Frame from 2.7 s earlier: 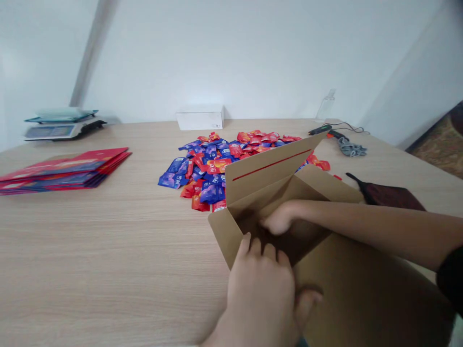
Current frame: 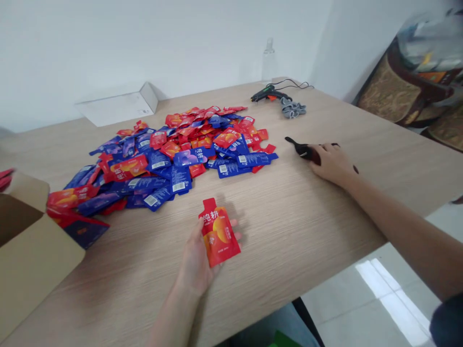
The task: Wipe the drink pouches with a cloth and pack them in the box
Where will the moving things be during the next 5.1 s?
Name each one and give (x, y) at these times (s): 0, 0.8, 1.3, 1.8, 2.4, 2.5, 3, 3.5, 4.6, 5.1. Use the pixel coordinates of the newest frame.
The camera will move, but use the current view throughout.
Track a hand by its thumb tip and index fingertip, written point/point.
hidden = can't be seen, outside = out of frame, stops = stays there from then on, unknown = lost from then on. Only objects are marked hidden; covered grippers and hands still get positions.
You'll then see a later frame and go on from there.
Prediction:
dark maroon cloth: (318, 154) (203, 243) (194, 264) (190, 242) (173, 264) (179, 281) (177, 300) (181, 281) (206, 232) (169, 277)
red drink pouch: (219, 234) (203, 268) (187, 241) (190, 251) (165, 240) (171, 244) (160, 251) (160, 245) (162, 266) (152, 249)
left hand: (211, 218)/(225, 214) (197, 231)/(213, 222) (180, 226)/(201, 217) (176, 226)/(195, 215) (156, 230)/(178, 215) (159, 231)/(183, 216) (145, 234)/(169, 215) (148, 232)/(170, 214) (167, 247)/(173, 222) (138, 232)/(167, 216)
right hand: (309, 161)/(310, 146) (198, 262)/(192, 228) (206, 272)/(182, 243) (192, 262)/(175, 233) (192, 272)/(157, 251) (197, 291)/(156, 277) (195, 298)/(154, 285) (194, 289)/(159, 273) (193, 235)/(186, 216) (180, 292)/(144, 271)

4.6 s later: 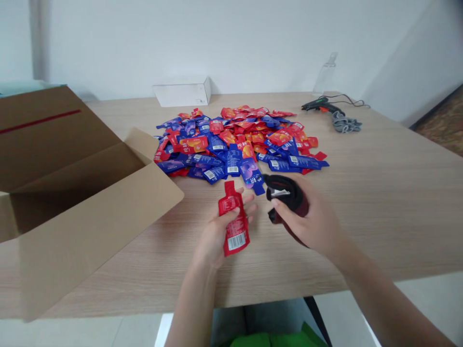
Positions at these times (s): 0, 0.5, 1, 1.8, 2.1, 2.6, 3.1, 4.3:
dark maroon cloth: (288, 200) (244, 229) (253, 236) (253, 212) (267, 262) (392, 204) (434, 213) (389, 194)
red drink pouch: (234, 221) (226, 207) (231, 218) (243, 222) (234, 214) (241, 207) (311, 209) hidden
left hand: (243, 207)/(242, 191) (218, 190)/(238, 185) (223, 197)/(242, 190) (232, 199)/(246, 193) (226, 191)/(239, 186) (258, 189)/(249, 180) (332, 181)/(326, 188) (319, 202)/(330, 211)
right hand: (270, 201)/(267, 186) (247, 244)/(225, 218) (255, 247)/(234, 222) (254, 229)/(233, 213) (278, 278)/(249, 269) (386, 209)/(373, 195) (376, 195)/(370, 181) (306, 138)/(306, 136)

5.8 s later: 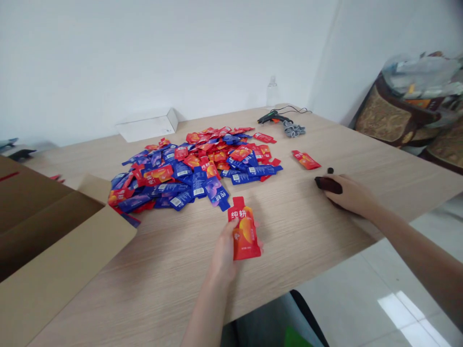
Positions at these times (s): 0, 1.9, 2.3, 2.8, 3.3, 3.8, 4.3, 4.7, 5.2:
dark maroon cloth: (333, 185) (207, 237) (211, 223) (220, 217) (225, 229) (233, 253) (248, 260) (214, 228) (218, 227)
red drink pouch: (245, 230) (201, 221) (208, 242) (210, 233) (210, 228) (210, 224) (210, 241) (210, 243) (211, 245)
left hand: (240, 219)/(252, 218) (193, 216)/(207, 212) (201, 220)/(212, 216) (198, 220)/(212, 212) (200, 216)/(216, 207) (205, 222)/(207, 210) (213, 230)/(213, 220) (201, 226)/(213, 218) (203, 227)/(214, 219)
right hand: (324, 190)/(323, 178) (205, 255)/(197, 230) (212, 240)/(199, 221) (221, 237)/(208, 220) (227, 242)/(211, 224) (218, 258)/(217, 221) (229, 242)/(227, 230) (208, 241)/(205, 220) (217, 241)/(208, 222)

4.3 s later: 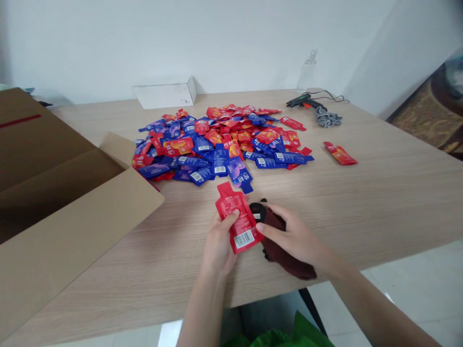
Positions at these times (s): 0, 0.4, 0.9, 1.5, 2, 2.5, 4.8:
dark maroon cloth: (281, 246) (243, 207) (246, 207) (244, 241) (236, 235) (268, 217) (286, 221)
red drink pouch: (238, 219) (237, 222) (237, 224) (227, 216) (224, 207) (207, 220) (355, 152)
left hand: (243, 209)/(241, 199) (227, 202)/(239, 196) (229, 204)/(242, 198) (218, 200)/(234, 193) (215, 198)/(233, 193) (191, 202)/(205, 192) (267, 186)/(276, 185)
right hand: (260, 224)/(256, 212) (237, 219)/(232, 197) (244, 221)/(235, 200) (243, 247)/(230, 224) (239, 250)/(220, 227) (241, 221)/(242, 206) (296, 140)/(297, 140)

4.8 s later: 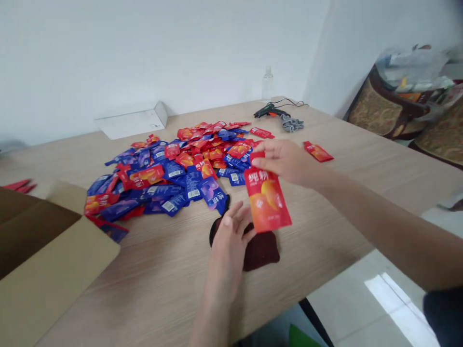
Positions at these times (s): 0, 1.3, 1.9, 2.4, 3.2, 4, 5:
dark maroon cloth: (253, 246) (191, 254) (217, 243) (197, 285) (190, 265) (202, 255) (225, 252)
red drink pouch: (267, 196) (200, 296) (194, 272) (187, 258) (183, 259) (182, 266) (193, 278)
left hand: (229, 214)/(243, 207) (194, 259)/(203, 248) (185, 250)/(202, 242) (175, 247)/(197, 229) (167, 248)/(187, 230) (159, 249)/(181, 226) (192, 251)/(195, 237)
right hand: (252, 160)/(254, 159) (190, 267)/(187, 238) (215, 252)/(203, 231) (198, 303)/(186, 279) (198, 281)/(182, 263) (207, 268)/(194, 252) (223, 247)/(213, 231)

